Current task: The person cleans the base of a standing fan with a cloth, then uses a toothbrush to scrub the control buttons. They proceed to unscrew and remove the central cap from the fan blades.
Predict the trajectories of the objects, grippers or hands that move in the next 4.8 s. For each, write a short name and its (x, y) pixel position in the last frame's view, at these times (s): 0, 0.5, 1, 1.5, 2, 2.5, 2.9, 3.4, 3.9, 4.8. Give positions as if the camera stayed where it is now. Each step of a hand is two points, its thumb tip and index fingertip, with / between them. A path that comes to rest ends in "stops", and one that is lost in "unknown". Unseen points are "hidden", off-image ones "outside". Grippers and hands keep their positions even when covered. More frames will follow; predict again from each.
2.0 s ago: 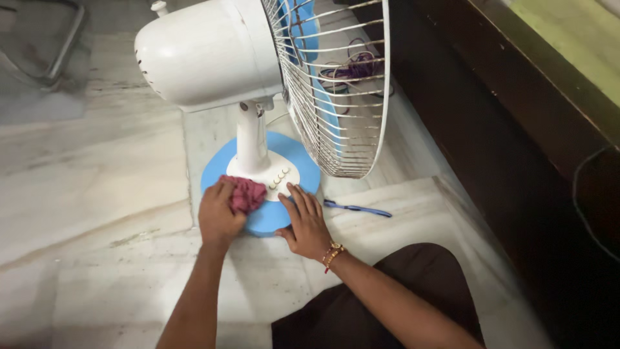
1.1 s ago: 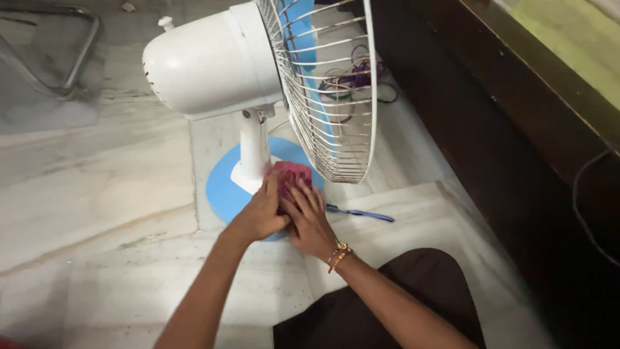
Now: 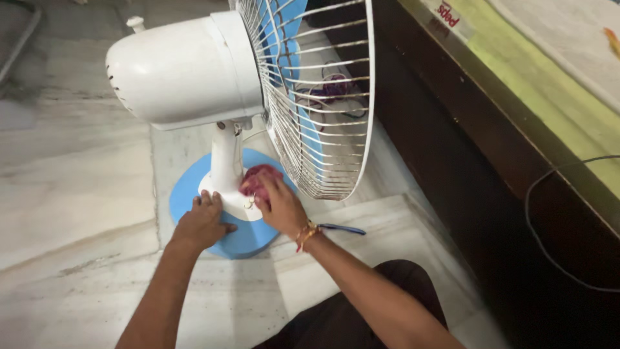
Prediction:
pink-red cloth: (259, 180) (237, 199) (262, 173) (241, 196) (238, 193) (266, 167) (236, 213) (234, 196) (261, 167) (208, 202)
left hand: (235, 229)/(214, 192) (219, 225)/(219, 188) (232, 228)/(220, 192) (217, 226)/(219, 191) (222, 229)/(218, 190) (223, 229)/(213, 186) (213, 220)/(211, 191) (226, 230)/(209, 193) (227, 228)/(209, 192) (193, 219)/(192, 198)
right hand: (259, 202)/(262, 175) (246, 225)/(235, 212) (267, 182)/(263, 167) (240, 223)/(230, 213) (249, 211)/(236, 204) (271, 183)/(258, 173) (251, 242)/(239, 235) (242, 221)/(236, 215) (273, 188)/(263, 170) (255, 236)/(259, 199)

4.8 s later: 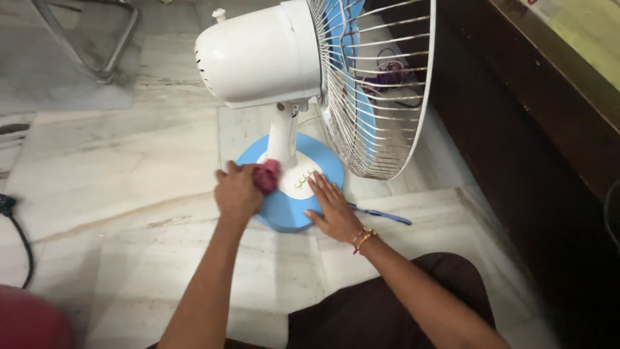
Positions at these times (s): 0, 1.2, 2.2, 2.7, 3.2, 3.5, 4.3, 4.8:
pink-red cloth: (265, 176) (306, 134) (265, 140) (265, 137) (268, 170) (303, 204) (239, 184) (283, 197)
left hand: (252, 190)/(252, 171) (288, 135)/(297, 125) (263, 145)/(273, 135) (264, 148)/(266, 134) (268, 199)/(265, 176) (281, 230)/(293, 199) (220, 188)/(218, 182) (286, 193)/(281, 189)
right hand: (306, 213)/(312, 178) (300, 228)/(315, 177) (298, 227)/(315, 176) (299, 230)/(314, 178) (298, 228)/(312, 177) (317, 220)/(325, 172) (322, 181)/(317, 175) (299, 207)/(299, 175)

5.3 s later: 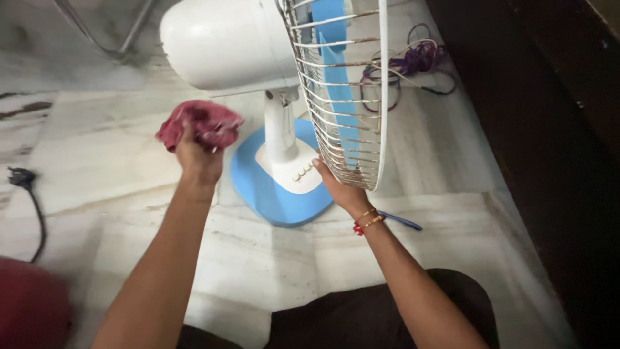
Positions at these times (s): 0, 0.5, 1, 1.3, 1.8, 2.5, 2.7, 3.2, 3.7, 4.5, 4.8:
pink-red cloth: (201, 124) (243, 118) (254, 122) (260, 123) (267, 135) (304, 135) (304, 138) (263, 168) (304, 158) (301, 158) (260, 164)
left hand: (188, 121)/(196, 112) (261, 108)/(270, 112) (244, 113)/(253, 110) (249, 107)/(254, 101) (257, 147)/(255, 141) (234, 154)/(242, 138) (237, 162)/(249, 149) (277, 204)/(266, 202) (257, 166)/(257, 158) (261, 177)/(264, 172) (271, 214)/(267, 214)
right hand: (317, 163)/(321, 149) (303, 138)/(297, 113) (311, 127)/(309, 119) (307, 129)/(308, 132) (311, 133)/(311, 124) (352, 136)/(347, 127) (342, 150)/(337, 138) (306, 153)/(305, 133) (308, 184)/(311, 186) (317, 179)/(314, 178) (313, 156)/(307, 141)

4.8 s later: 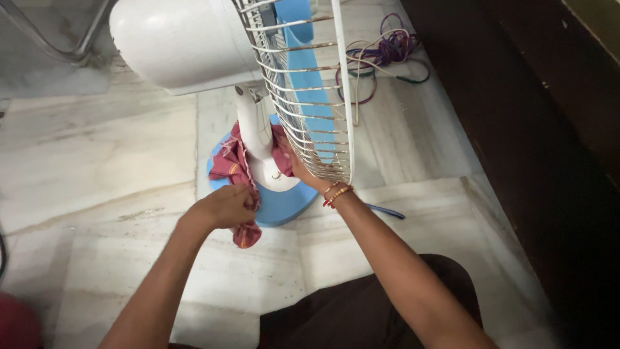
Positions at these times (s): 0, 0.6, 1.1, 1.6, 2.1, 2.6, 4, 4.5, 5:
pink-red cloth: (235, 167) (277, 155) (278, 153) (242, 173) (274, 159) (270, 200) (271, 247) (290, 202) (311, 179)
left hand: (250, 217)/(246, 217) (242, 189)/(238, 185) (228, 172)/(230, 162) (252, 211)/(248, 213) (238, 172)/(235, 165) (252, 175)/(240, 172) (268, 207)/(266, 212) (275, 212)/(257, 176) (274, 224)/(268, 192)
right hand: (289, 155)/(282, 141) (287, 179)/(283, 170) (292, 194)/(289, 192) (289, 158)/(287, 150) (277, 197)/(277, 188) (239, 257)/(231, 249) (262, 248)/(262, 205) (287, 212)/(285, 176) (323, 177)/(313, 154)

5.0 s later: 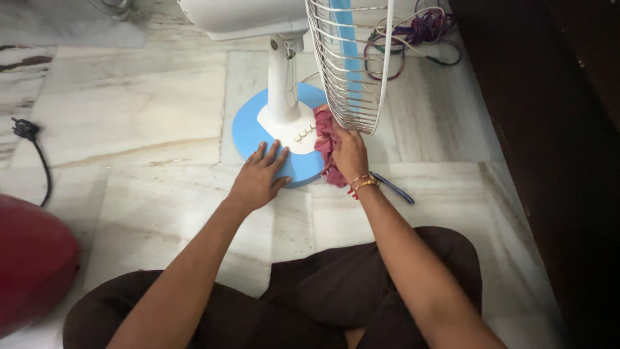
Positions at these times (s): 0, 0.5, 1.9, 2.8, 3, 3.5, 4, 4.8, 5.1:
pink-red cloth: (327, 143) (303, 166) (325, 130) (324, 139) (316, 149) (282, 164) (236, 153) (231, 113) (229, 119)
blue toothbrush: (390, 185) (390, 185) (390, 185) (390, 185) (390, 185) (390, 185) (390, 185) (371, 152) (372, 157)
left hand: (288, 180)/(286, 148) (281, 181)/(286, 148) (279, 180)/(287, 149) (273, 183)/(287, 150) (277, 181)/(284, 155) (254, 149)/(224, 125) (267, 160)/(226, 154) (234, 127)/(229, 110) (235, 135)/(234, 120)
right hand: (339, 142)/(333, 119) (296, 191)/(310, 152) (326, 105)/(337, 96) (330, 120)/(352, 114) (323, 140)/(350, 136) (274, 171)/(300, 177) (270, 181)/(262, 186) (346, 180)/(363, 164) (372, 178)/(380, 163)

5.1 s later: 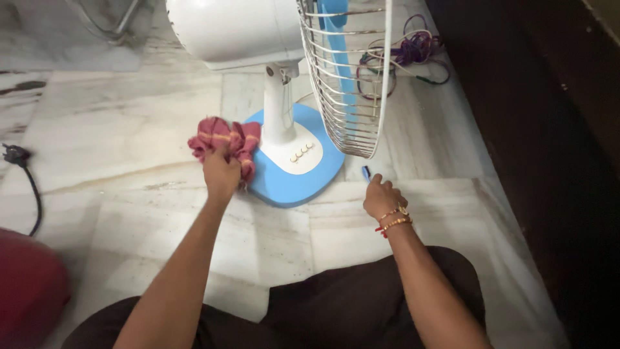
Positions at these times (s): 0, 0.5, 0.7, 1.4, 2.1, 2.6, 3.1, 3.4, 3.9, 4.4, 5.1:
pink-red cloth: (226, 143) (263, 171) (271, 178) (263, 191) (267, 193) (269, 192) (268, 192) (269, 191) (266, 188) (272, 178) (271, 177)
blue toothbrush: (368, 177) (351, 197) (330, 186) (313, 161) (311, 169) (313, 169) (303, 176) (304, 174) (318, 163) (315, 163) (307, 161)
left hand: (232, 159)/(230, 145) (260, 199)/(269, 183) (260, 205)/(269, 191) (272, 180)/(257, 163) (276, 184)/(259, 166) (276, 183)/(259, 166) (277, 181)/(259, 165) (279, 181)/(260, 165) (280, 171)/(260, 156) (267, 180)/(270, 156) (266, 180)/(269, 151)
right hand: (370, 198)/(377, 184) (345, 197)/(353, 191) (333, 191)/(333, 183) (319, 169)/(324, 169) (317, 176)/(320, 180) (319, 179)/(324, 180) (311, 184)/(317, 182) (313, 182)/(319, 179) (325, 173)/(330, 173) (321, 167)/(325, 168) (319, 165)/(321, 166)

